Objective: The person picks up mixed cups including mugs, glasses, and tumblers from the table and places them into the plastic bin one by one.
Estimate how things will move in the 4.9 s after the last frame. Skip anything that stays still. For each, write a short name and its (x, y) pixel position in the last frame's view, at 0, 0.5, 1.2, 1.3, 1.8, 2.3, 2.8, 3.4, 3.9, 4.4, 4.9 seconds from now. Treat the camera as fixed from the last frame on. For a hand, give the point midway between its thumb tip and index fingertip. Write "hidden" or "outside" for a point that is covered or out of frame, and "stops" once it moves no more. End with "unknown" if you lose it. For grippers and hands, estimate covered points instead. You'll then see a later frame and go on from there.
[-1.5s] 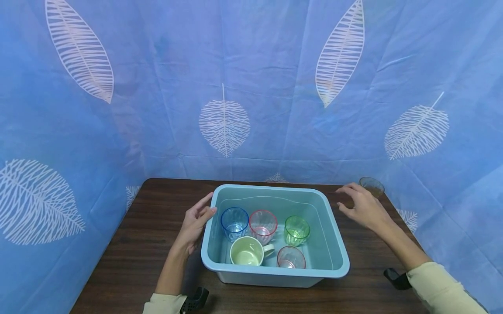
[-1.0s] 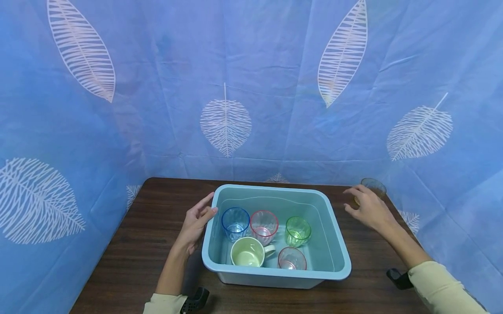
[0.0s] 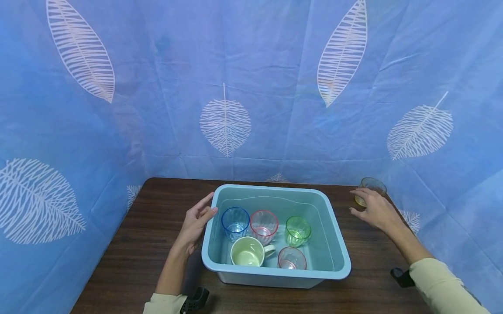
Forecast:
translucent yellow tumbler: (371, 190) (371, 190) (371, 190) (371, 190) (371, 190) (371, 192) (369, 199) (363, 203) (361, 206) (364, 206) (364, 202)
right hand: (357, 202) (361, 202) (371, 201) (371, 201) (375, 201) (375, 199) (378, 205) (373, 207) (373, 208) (378, 206) (380, 194)

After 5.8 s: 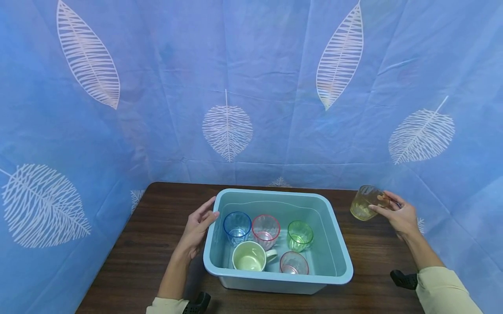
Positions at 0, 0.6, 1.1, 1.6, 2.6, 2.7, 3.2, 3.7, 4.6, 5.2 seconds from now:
translucent yellow tumbler: (367, 203) (368, 204) (367, 202) (364, 200) (363, 201) (363, 200) (364, 201) (365, 200) (363, 196) (362, 193)

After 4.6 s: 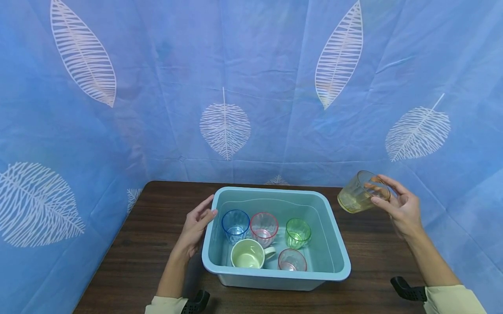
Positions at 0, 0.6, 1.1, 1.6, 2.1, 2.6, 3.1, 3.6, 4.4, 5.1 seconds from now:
translucent yellow tumbler: (361, 193) (360, 191) (356, 192) (351, 196) (347, 197) (342, 200) (337, 202) (334, 205) (330, 210) (326, 218)
right hand: (381, 186) (382, 185) (374, 186) (370, 189) (365, 192) (359, 194) (355, 197) (351, 200) (344, 205) (339, 211)

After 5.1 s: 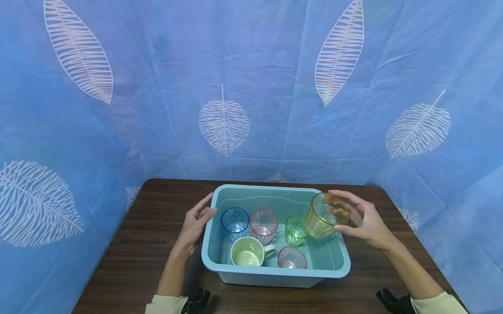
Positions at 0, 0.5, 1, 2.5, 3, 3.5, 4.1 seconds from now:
translucent yellow tumbler: (325, 215) (324, 220) (319, 226) (311, 240) (312, 244) (311, 248) (308, 256)
right hand: (338, 209) (335, 214) (325, 222) (317, 235) (317, 241) (316, 243) (318, 231)

